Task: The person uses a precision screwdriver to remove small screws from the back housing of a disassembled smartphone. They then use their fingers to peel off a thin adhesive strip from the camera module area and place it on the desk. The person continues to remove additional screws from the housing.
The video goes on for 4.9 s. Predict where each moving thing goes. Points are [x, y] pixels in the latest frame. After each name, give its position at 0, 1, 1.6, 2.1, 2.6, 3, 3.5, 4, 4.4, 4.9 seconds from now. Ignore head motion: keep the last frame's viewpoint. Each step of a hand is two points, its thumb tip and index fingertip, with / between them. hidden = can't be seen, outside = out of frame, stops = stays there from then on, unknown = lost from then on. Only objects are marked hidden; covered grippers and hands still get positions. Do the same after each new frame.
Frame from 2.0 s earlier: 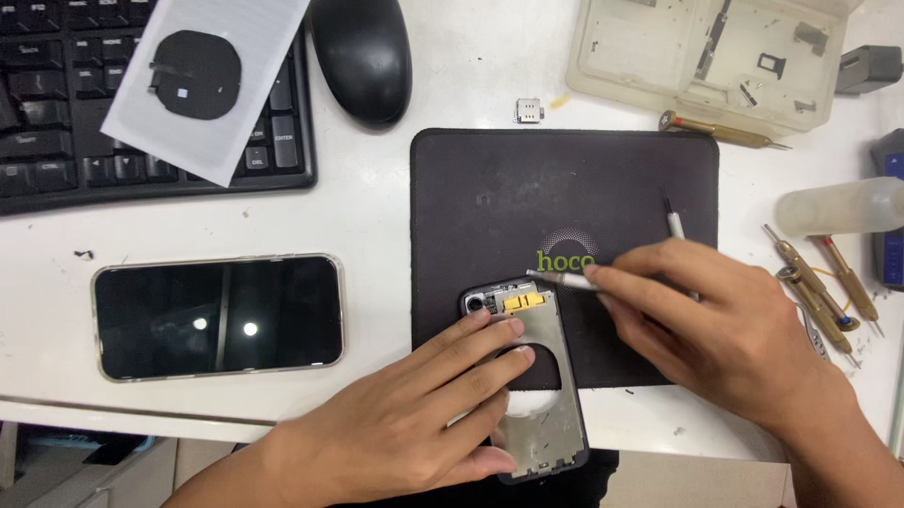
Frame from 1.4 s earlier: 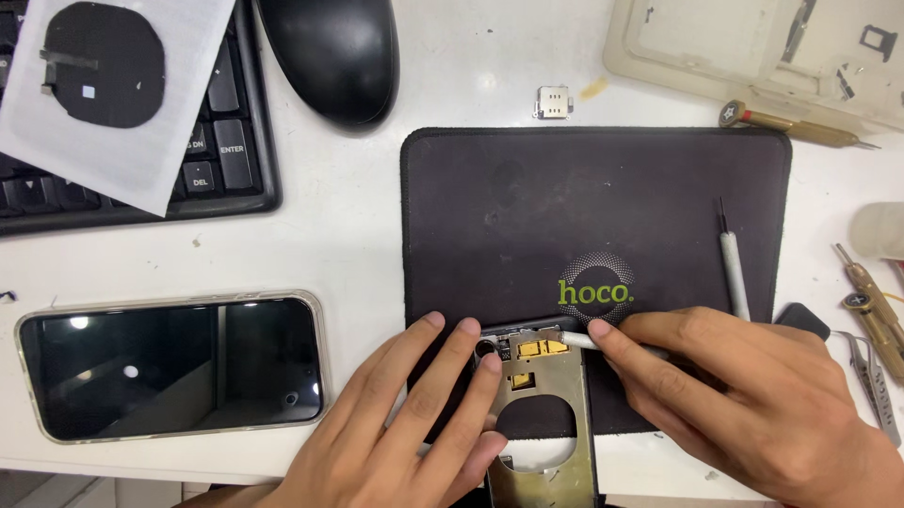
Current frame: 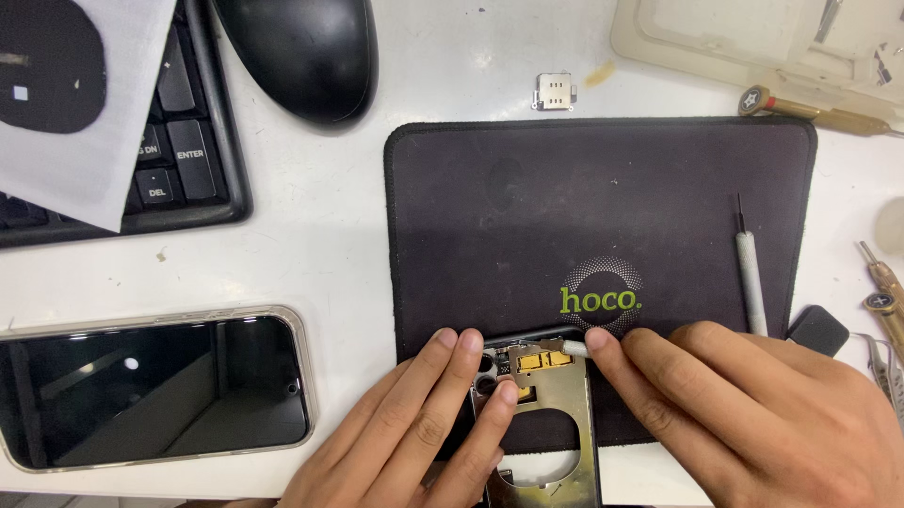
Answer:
smartphone back housing: [538, 444] [535, 454] [534, 449] [535, 451] [536, 453] [537, 476] [532, 470] [532, 464] [533, 463] [531, 453]
white-handled precision blade tool: [607, 353] [597, 365] [604, 359] [600, 361] [590, 356] [599, 368] [611, 377] [604, 377] [601, 361] [624, 357]
left hand: [495, 448]/[505, 384] [483, 441]/[513, 395] [501, 465]/[504, 398] [492, 458]/[500, 396] [491, 454]/[507, 397] [488, 459]/[511, 409] [484, 451]/[507, 404] [485, 450]/[506, 404] [486, 451]/[509, 405] [490, 450]/[501, 397]
right hand: [653, 423]/[605, 338] [635, 396]/[591, 344] [620, 387]/[592, 334] [633, 422]/[600, 337] [628, 380]/[584, 328] [598, 375]/[585, 347] [602, 384]/[584, 357] [591, 381]/[579, 349] [590, 364]/[586, 338] [610, 374]/[603, 346]

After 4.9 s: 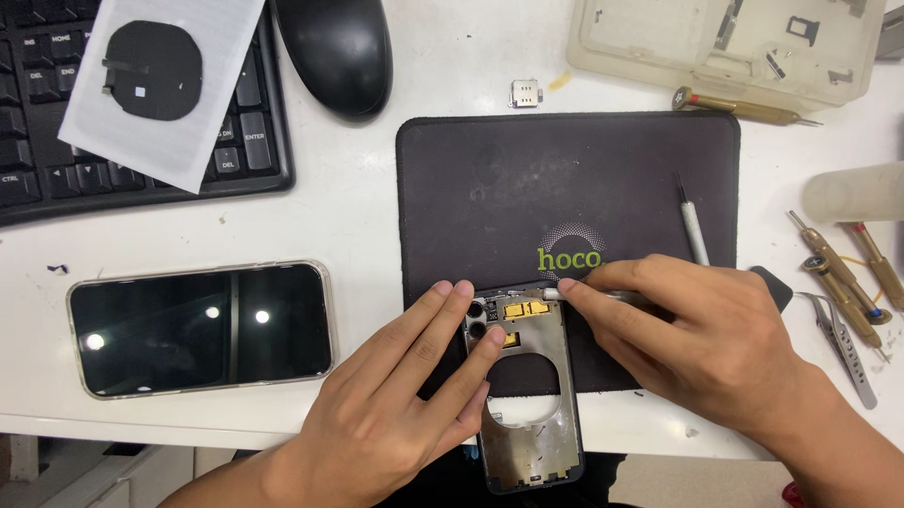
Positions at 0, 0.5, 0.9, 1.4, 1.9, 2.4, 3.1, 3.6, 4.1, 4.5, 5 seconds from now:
white-handled precision blade tool: [593, 295] [589, 299] [586, 302] [588, 301] [581, 299] [578, 299] [580, 299] [556, 304] [587, 293] [587, 300] [575, 286]
left hand: [488, 393]/[493, 339] [490, 395]/[492, 337] [489, 400]/[494, 339] [483, 392]/[490, 337] [485, 398]/[491, 342] [486, 401]/[490, 339] [487, 401]/[491, 339] [484, 396]/[490, 334] [487, 403]/[490, 339] [476, 392]/[486, 326] [484, 351]/[469, 298]
right hand: [585, 315]/[573, 286] [597, 327]/[559, 282] [600, 329]/[560, 287] [598, 328]/[556, 284] [592, 323]/[554, 281] [587, 325]/[550, 283] [590, 323]/[549, 283] [576, 334]/[535, 293] [570, 311]/[553, 284] [574, 318]/[557, 290] [578, 302]/[562, 274]

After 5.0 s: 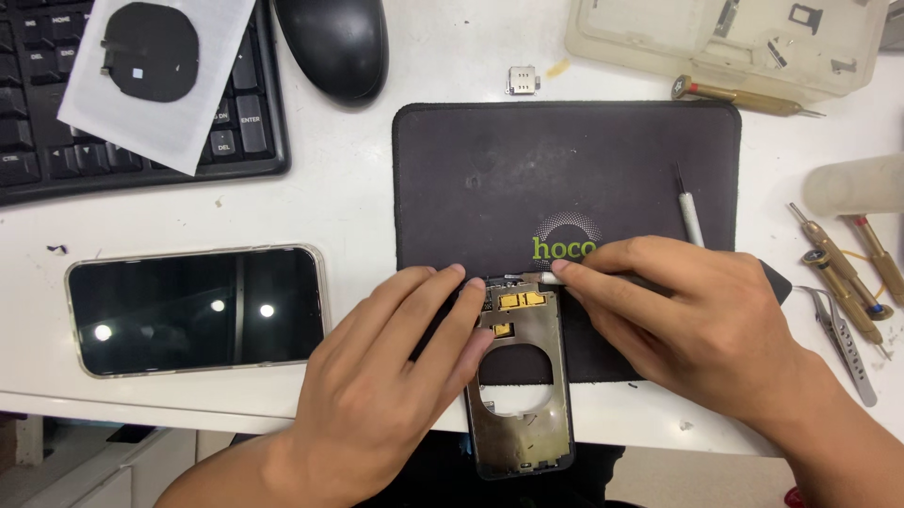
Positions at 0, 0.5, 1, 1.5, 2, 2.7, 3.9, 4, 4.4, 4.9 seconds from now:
smartphone back housing: [516, 377] [519, 376] [537, 389] [529, 380] [520, 379] [519, 341] [514, 337] [514, 337] [514, 337] [494, 337]
white-handled precision blade tool: [579, 278] [616, 280] [621, 275] [617, 273] [615, 273] [586, 340] [603, 292] [604, 287] [622, 260] [618, 256]
thin black adhesive strip: hidden [511, 274] [535, 285] [523, 276] [523, 271] hidden [523, 72] stops
left hand: [484, 342]/[470, 287] [455, 329]/[473, 298] [494, 305]/[488, 289] [480, 293]/[479, 259] [495, 278]/[485, 270] [509, 208]/[475, 200] [483, 14]/[478, 5] [447, 44]/[473, 14] [573, 493]/[514, 339] [521, 464]/[497, 392]
right hand: [582, 294]/[565, 265] [606, 295]/[590, 270] [617, 295]/[605, 269] [615, 295]/[605, 265] [614, 293]/[602, 267] [589, 353]/[574, 334] [608, 296]/[594, 268] [614, 295]/[597, 265] [629, 269]/[620, 242] [624, 265]/[615, 238]

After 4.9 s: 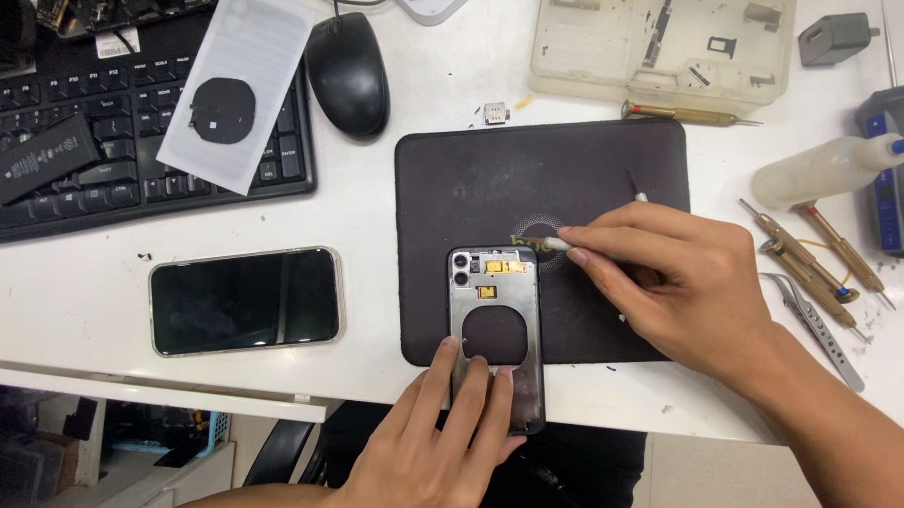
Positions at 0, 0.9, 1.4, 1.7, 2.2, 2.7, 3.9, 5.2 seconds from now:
smartphone back housing: [494, 339] [413, 251] [425, 254] [482, 310] [508, 344] [508, 337] [304, 283] [505, 298]
white-handled precision blade tool: [576, 248] [654, 229] [648, 232] [643, 231] [580, 268] [571, 259] [622, 219] [630, 224]
left hand: [521, 452]/[496, 383] [335, 253]/[373, 259] [345, 265]/[379, 269] [472, 391]/[494, 356] [532, 472]/[522, 401] [487, 325]/[473, 275] [165, 279]/[217, 279] [484, 360]/[484, 311]
right hand: [584, 256]/[571, 233] [640, 219]/[637, 199] [644, 226]/[639, 205] [644, 229]/[636, 208] [564, 285]/[549, 261] [579, 280]/[544, 252] [627, 218]/[620, 197] [627, 224]/[621, 200]

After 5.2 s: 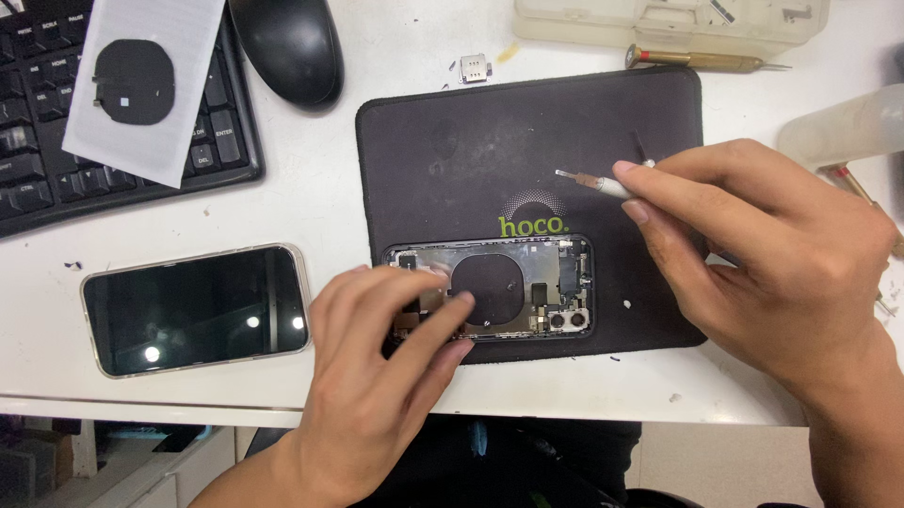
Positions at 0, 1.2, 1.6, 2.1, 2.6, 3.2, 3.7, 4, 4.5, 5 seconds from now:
smartphone back housing: [489, 288] [490, 287] [489, 291] [489, 291] [476, 301] [499, 341] [498, 316] stops
white-handled precision blade tool: [638, 195] [636, 202] [631, 206] [628, 214] [616, 206] [630, 259] [654, 258] [641, 254] [634, 261] [605, 287]
left hand: [467, 357]/[464, 305] [479, 348]/[482, 324] [501, 421]/[480, 414] [439, 398]/[364, 259] [441, 387]/[385, 218] [449, 392]/[423, 313] [464, 389]/[453, 297] [459, 377]/[438, 314] [462, 385]/[449, 310] [456, 379]/[447, 307]
right hand: [634, 195]/[629, 166] [635, 204]/[626, 174] [631, 212]/[624, 176] [628, 222]/[616, 187] [623, 214]/[606, 179] [619, 255]/[609, 230] [626, 257]/[634, 223] [619, 258]/[620, 222] [610, 263]/[613, 235] [578, 294]/[602, 253]

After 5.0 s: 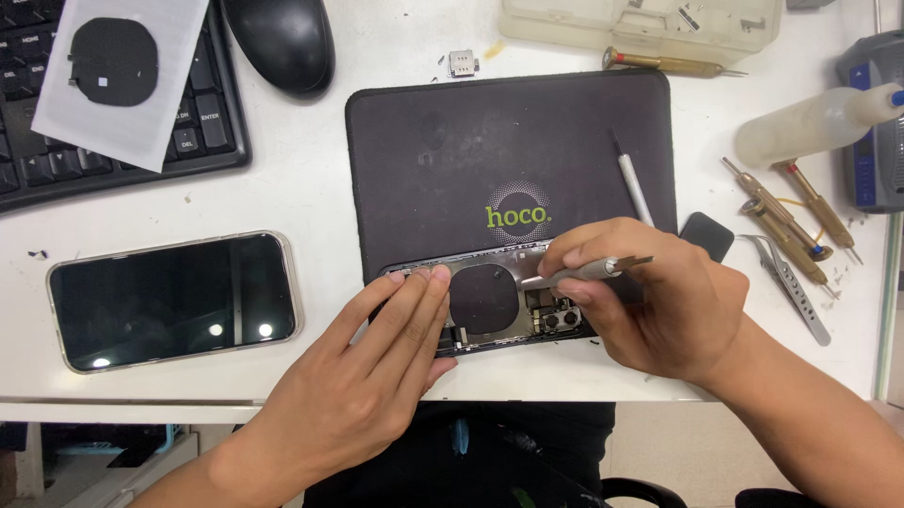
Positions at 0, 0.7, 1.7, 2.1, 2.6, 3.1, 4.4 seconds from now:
smartphone back housing: [484, 299] [479, 296] [485, 294] [480, 292] [483, 292] [511, 319] [509, 325]
white-handled precision blade tool: [586, 271] [567, 301] [575, 282] [592, 273] [584, 276] [693, 210] [659, 258]
left hand: [445, 365]/[436, 295] [439, 363]/[433, 292] [462, 359]/[514, 301] [460, 359]/[512, 310] [456, 353]/[516, 300] [509, 379]/[538, 301] [441, 205]/[500, 174]
right hand: [561, 278]/[583, 239] [525, 300]/[548, 271] [537, 291]/[556, 266] [552, 279]/[578, 253] [545, 279]/[565, 263] [668, 214]/[682, 201] [647, 281]/[657, 260]

